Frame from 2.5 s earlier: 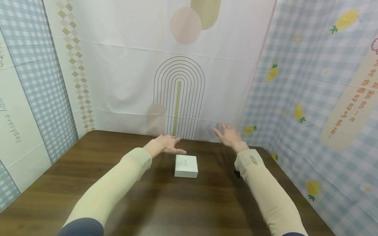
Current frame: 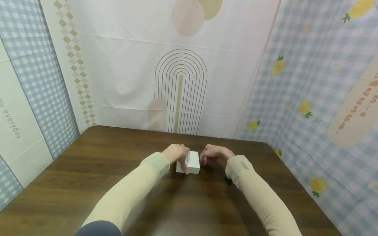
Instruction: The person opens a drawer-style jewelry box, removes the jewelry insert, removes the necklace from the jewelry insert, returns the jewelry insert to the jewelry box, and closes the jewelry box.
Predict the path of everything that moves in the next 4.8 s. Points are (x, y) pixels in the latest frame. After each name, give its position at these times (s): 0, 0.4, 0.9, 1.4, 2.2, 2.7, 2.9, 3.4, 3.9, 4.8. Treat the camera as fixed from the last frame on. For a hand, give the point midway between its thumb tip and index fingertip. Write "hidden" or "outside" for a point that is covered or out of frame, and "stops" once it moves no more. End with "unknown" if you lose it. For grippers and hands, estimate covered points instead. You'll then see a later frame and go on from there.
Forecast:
right hand: (203, 161) (203, 160) (203, 164) (204, 164) (207, 163) (208, 164) (209, 164) (210, 164) (212, 165) (218, 164)

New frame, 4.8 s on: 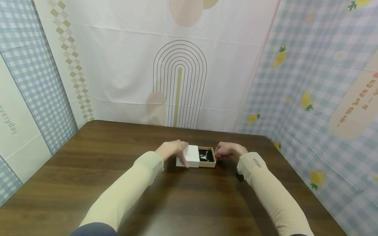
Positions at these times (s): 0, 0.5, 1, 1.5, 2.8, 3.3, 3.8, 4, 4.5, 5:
black jewelry insert pad: (206, 155) (206, 155) (206, 155) (205, 155) (207, 153) (209, 151) (210, 145) (208, 140) (210, 132) (211, 133)
silver pendant necklace: (204, 156) (204, 156) (204, 156) (204, 156) (205, 154) (208, 152) (209, 144) (207, 140) (209, 132) (210, 133)
left hand: (188, 158) (188, 158) (188, 158) (188, 158) (188, 158) (188, 158) (189, 158) (189, 158) (189, 157) (196, 146)
right hand: (218, 158) (219, 158) (212, 151) (210, 155) (211, 148) (214, 146) (215, 139) (214, 133) (217, 126) (217, 127)

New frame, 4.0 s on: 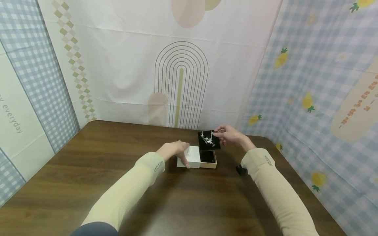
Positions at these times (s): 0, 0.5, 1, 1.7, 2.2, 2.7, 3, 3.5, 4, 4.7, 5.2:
black jewelry insert pad: (209, 140) (211, 132) (211, 133) (210, 135) (210, 136) (212, 138) (212, 140) (211, 140) (210, 141) (210, 142) (211, 146)
silver pendant necklace: (208, 140) (210, 133) (211, 134) (210, 135) (209, 137) (211, 138) (212, 141) (211, 142) (211, 143) (211, 144) (212, 147)
left hand: (189, 158) (190, 158) (197, 147) (204, 131) (203, 132) (207, 134) (208, 136) (207, 136) (205, 137) (204, 137) (206, 140)
right hand: (215, 134) (218, 127) (218, 128) (218, 129) (220, 124) (210, 129) (211, 131) (212, 132) (211, 131) (211, 134) (212, 128)

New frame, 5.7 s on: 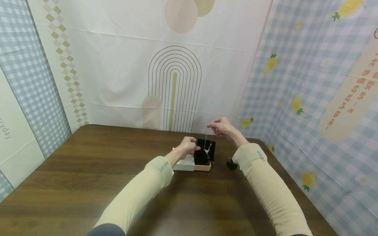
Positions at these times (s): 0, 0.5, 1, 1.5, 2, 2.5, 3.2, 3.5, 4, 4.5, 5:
silver pendant necklace: (207, 149) (209, 144) (211, 134) (216, 131) (222, 127) (230, 133) (236, 140) (238, 144) (239, 149) (237, 154) (236, 155)
right hand: (209, 126) (214, 119) (219, 111) (223, 107) (229, 104) (238, 110) (244, 119) (245, 123) (246, 129) (245, 134) (242, 140)

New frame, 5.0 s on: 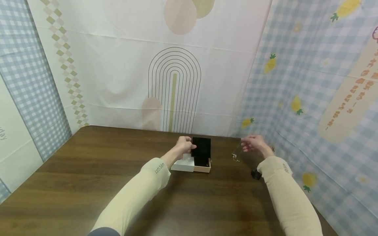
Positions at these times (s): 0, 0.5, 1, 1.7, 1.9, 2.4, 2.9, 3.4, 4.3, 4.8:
black jewelry insert pad: (201, 147) (200, 147) (199, 146) (203, 145) (204, 145) (205, 144) (209, 152) (207, 156) (202, 158) (201, 159)
left hand: (195, 143) (195, 142) (193, 142) (197, 140) (198, 141) (199, 145) (190, 160) stops
right hand: (242, 141) (241, 148) (242, 149) (218, 140) (214, 143) (215, 144) (220, 149) (217, 152) (212, 157) (209, 158)

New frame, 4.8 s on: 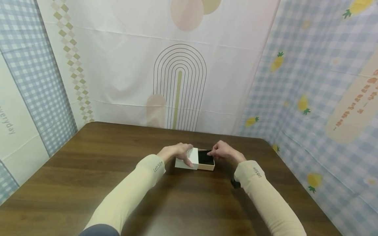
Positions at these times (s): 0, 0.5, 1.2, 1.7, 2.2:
right hand: (213, 156) (219, 155) (218, 161) (211, 161) (205, 160)

